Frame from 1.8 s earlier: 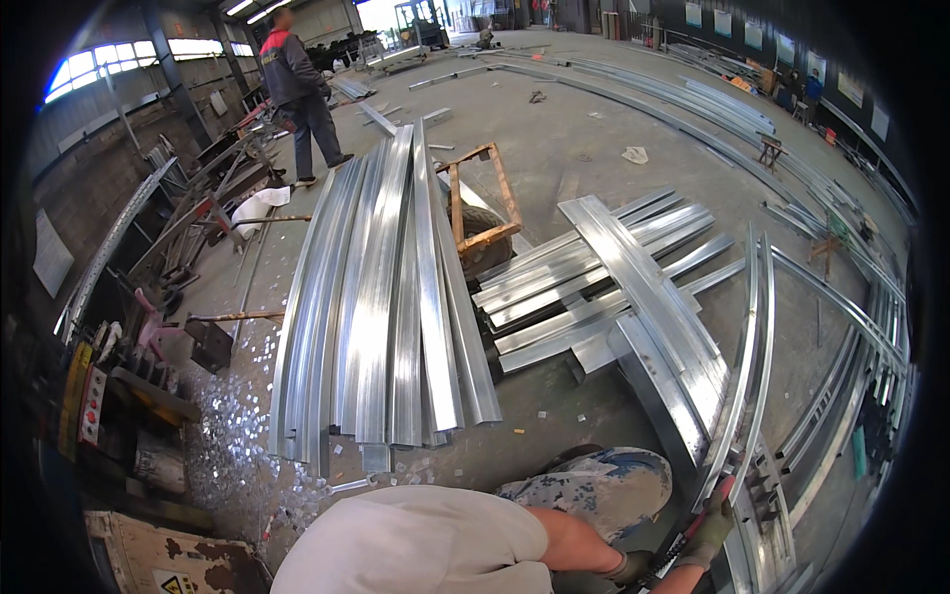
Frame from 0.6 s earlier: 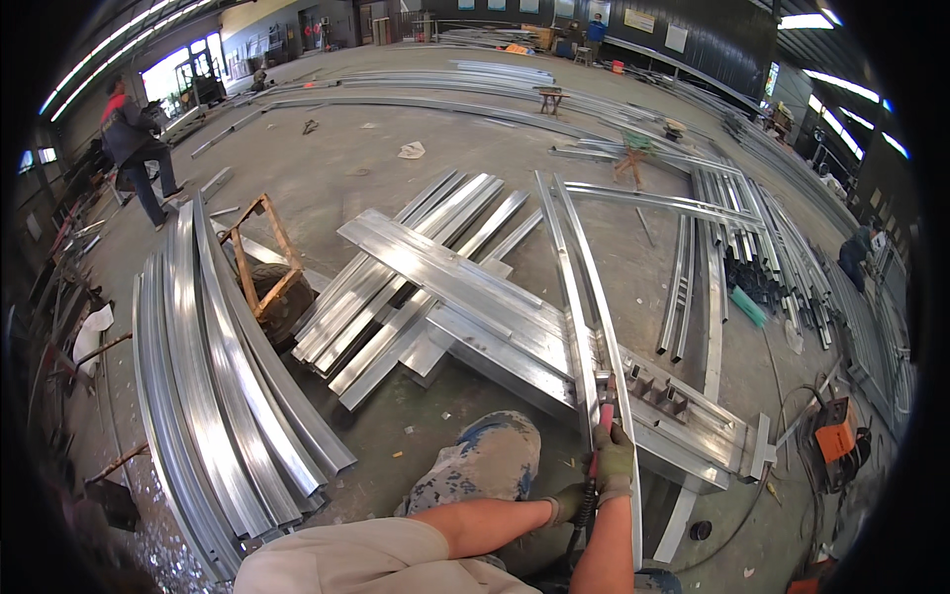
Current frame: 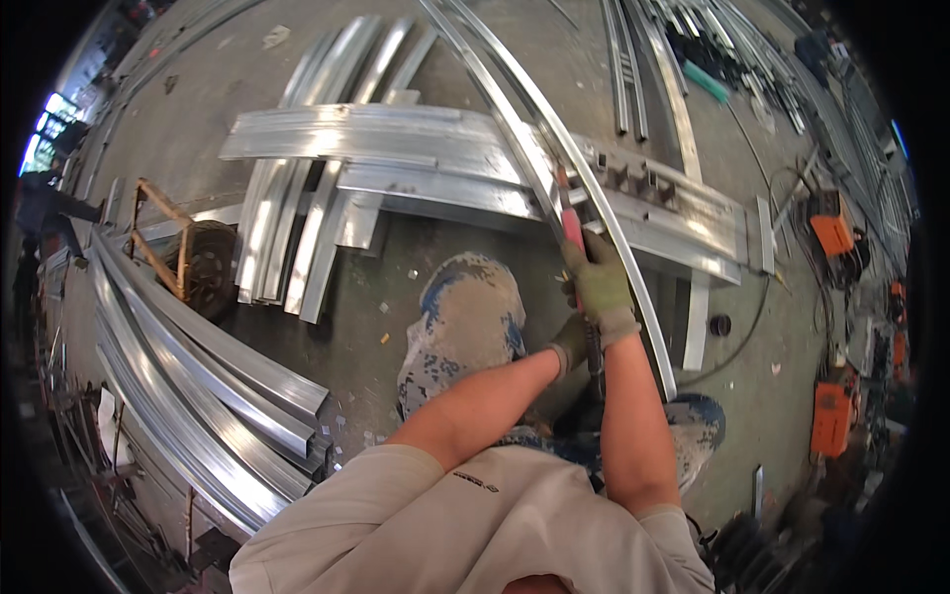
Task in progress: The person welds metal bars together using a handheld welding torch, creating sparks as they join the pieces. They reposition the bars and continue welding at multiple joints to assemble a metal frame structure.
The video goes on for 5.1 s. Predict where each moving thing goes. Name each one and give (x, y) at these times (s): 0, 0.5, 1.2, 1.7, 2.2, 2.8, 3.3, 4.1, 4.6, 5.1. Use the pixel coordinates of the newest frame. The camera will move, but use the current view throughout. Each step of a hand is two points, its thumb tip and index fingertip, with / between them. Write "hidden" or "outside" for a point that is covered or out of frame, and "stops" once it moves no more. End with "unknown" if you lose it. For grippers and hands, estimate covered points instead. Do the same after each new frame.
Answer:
red-handled welding torch: (572, 227) (576, 225) (590, 220) (585, 221) (585, 222) (586, 219) (595, 218) (589, 214) (595, 216) (601, 219)
ladder-like metal frame with short rungs: (534, 126) (542, 136) (547, 144) (544, 142) stops
right hand: (563, 245)/(573, 233) (566, 234)/(579, 228) (585, 231)/(583, 234) (577, 234)/(585, 231) (576, 234)/(585, 235) (577, 231)/(588, 230) (590, 229)/(592, 229) (584, 225)/(586, 228) (589, 225)/(591, 231) (596, 229)/(595, 234)

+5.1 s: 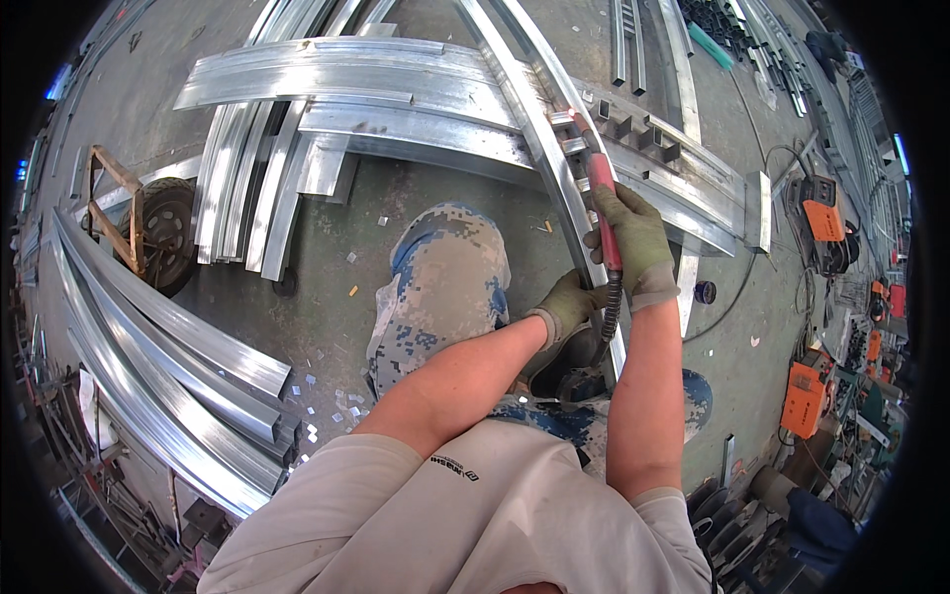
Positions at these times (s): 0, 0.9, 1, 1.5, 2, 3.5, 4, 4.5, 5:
red-handled welding torch: (601, 175) (673, 255) (689, 277) (696, 335) (676, 330) (608, 230) stops
ladder-like metal frame with short rungs: (539, 80) (538, 96) (532, 93) (522, 89) (535, 86) (524, 93) (531, 93) (563, 84) (605, 64)
left hand: (615, 289)/(606, 281) (612, 282)/(595, 277) (607, 281)/(592, 276) (599, 271)/(585, 266) (597, 264)/(588, 264) (550, 246)/(549, 253) (504, 181)/(503, 202) (530, 121)/(532, 146) (582, 108)/(584, 130)
right hand: (598, 187)/(594, 191) (677, 267)/(668, 262) (695, 289)/(684, 281) (708, 330)/(693, 328) (666, 319)/(665, 322) (567, 356)/(568, 348) (488, 322)/(486, 321) (518, 246)/(516, 249) (611, 160)/(616, 156)

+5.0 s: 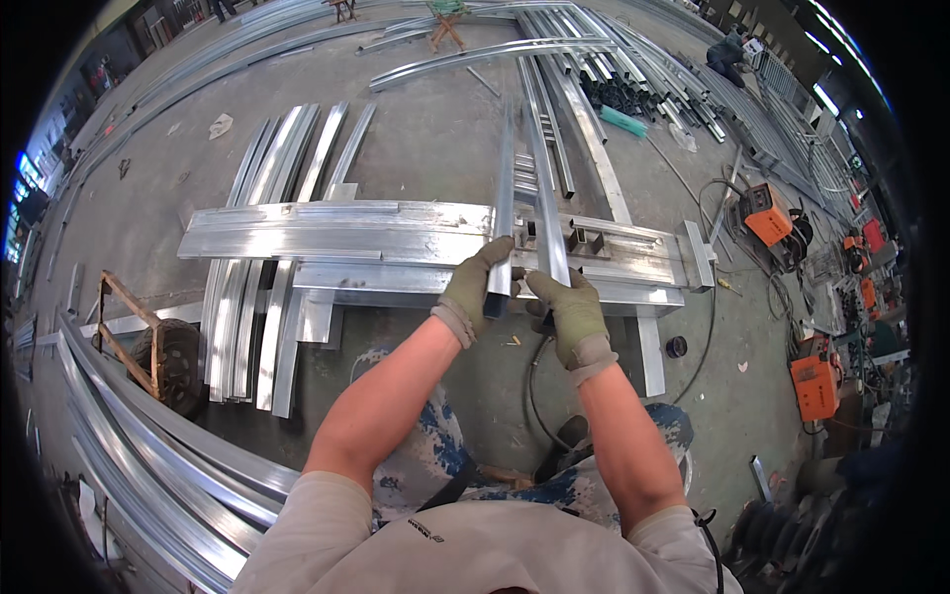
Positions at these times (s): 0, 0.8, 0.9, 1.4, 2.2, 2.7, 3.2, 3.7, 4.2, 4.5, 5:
ladder-like metal frame with short rungs: (527, 186) (545, 131) stops
left hand: (504, 239)/(510, 255) (552, 254)/(538, 244) (556, 254)/(546, 244) (561, 272)/(552, 263) (496, 320)/(499, 339) (533, 333)/(534, 348) (397, 256)/(391, 250) (309, 376)/(289, 374) (293, 394)/(274, 386) (303, 408)/(297, 406) (322, 410)/(310, 410)
right hand: (531, 273)/(539, 268) (564, 171)/(567, 172) (574, 182)/(574, 181) (645, 323)/(640, 321) (599, 355)/(592, 353) (603, 354)/(600, 349) (604, 357)/(601, 354) (601, 368)/(600, 367) (590, 376)/(589, 376) (591, 379)/(590, 379) (592, 385)/(592, 384)

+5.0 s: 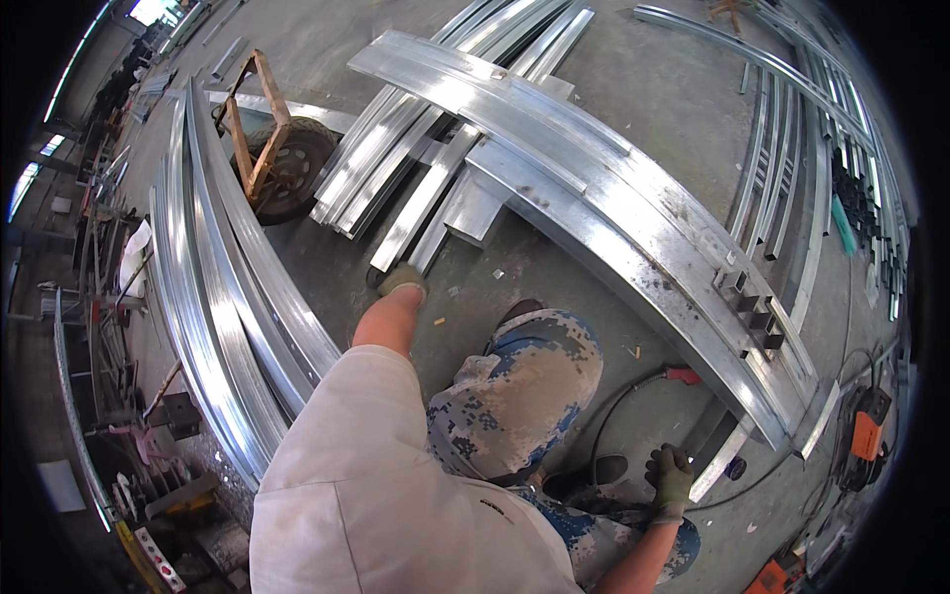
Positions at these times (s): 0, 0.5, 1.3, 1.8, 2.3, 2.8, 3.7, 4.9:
wide rectangular steel tube: (267, 272) (267, 272) (267, 272) (267, 272) (267, 272) (267, 272) (245, 280) (264, 322)
wide rectangular steel tube: (233, 272) (233, 272) (233, 272) (233, 272) (233, 272) (233, 272) (233, 272) (209, 255)
narrow steel tube: (457, 195) (446, 203) (431, 232) (420, 267) (423, 259) stops
left hand: (415, 282)/(403, 273) (402, 287)/(387, 281) (371, 368)/(357, 358) (402, 391)/(382, 383) (442, 351)/(428, 346) (430, 421)/(418, 388) (310, 427)/(304, 405) (373, 381)/(368, 359)
right hand: (664, 448)/(664, 444) (662, 450)/(660, 446) (658, 458)/(657, 455) (663, 447)/(663, 443) (600, 379)/(609, 342) (399, 378)/(415, 342) (326, 356)/(353, 341) (484, 443)/(540, 356)

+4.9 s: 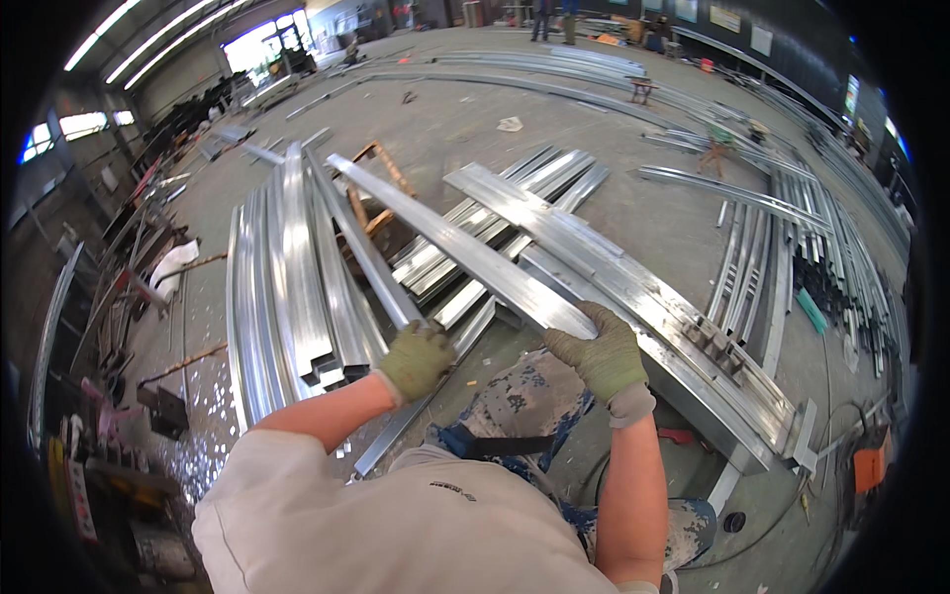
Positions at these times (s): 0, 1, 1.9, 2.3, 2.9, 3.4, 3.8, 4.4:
wide rectangular steel tube: (453, 242) (565, 332) (652, 310) (670, 311) (667, 315) (659, 323) (661, 318) (639, 282)
left hand: (442, 369)/(444, 351) (481, 236)/(497, 250) (639, 261)/(647, 276) (643, 253)/(646, 272) (646, 256)/(637, 281) (645, 274)/(640, 294) (652, 277)/(650, 293) (619, 306)/(604, 303)
right hand: (550, 336)/(576, 311) (760, 475)/(772, 457) (747, 442)/(768, 422) (761, 390)/(776, 377) (749, 374)/(762, 361) (741, 391)/(754, 376) (732, 382)/(741, 370) (715, 435)/(719, 430)

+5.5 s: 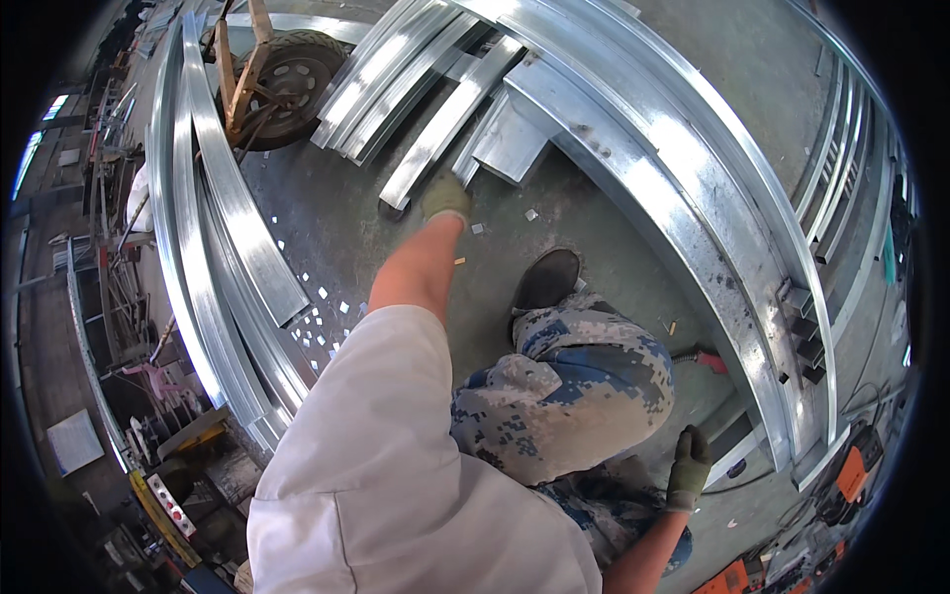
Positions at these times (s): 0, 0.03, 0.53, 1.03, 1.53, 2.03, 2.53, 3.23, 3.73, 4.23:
narrow steel tube: (487, 129) (488, 128) (492, 120) (490, 102) (485, 87) (479, 107) (594, 150) hidden (630, 589) (616, 589)
left hand: (457, 191)/(441, 171) (453, 198)/(437, 181) (452, 226)/(422, 197) (409, 271)/(395, 257) (399, 290)/(384, 280) (402, 299)/(381, 289) (473, 304)/(458, 264) outside outside/(706, 583) outside
right hand: (686, 434)/(690, 426) (686, 433)/(690, 425) (673, 435)/(676, 427) (676, 440)/(681, 430) (677, 437)/(683, 425) (669, 438)/(677, 422) (674, 422)/(680, 404) (721, 551)/(745, 497) outside unknown

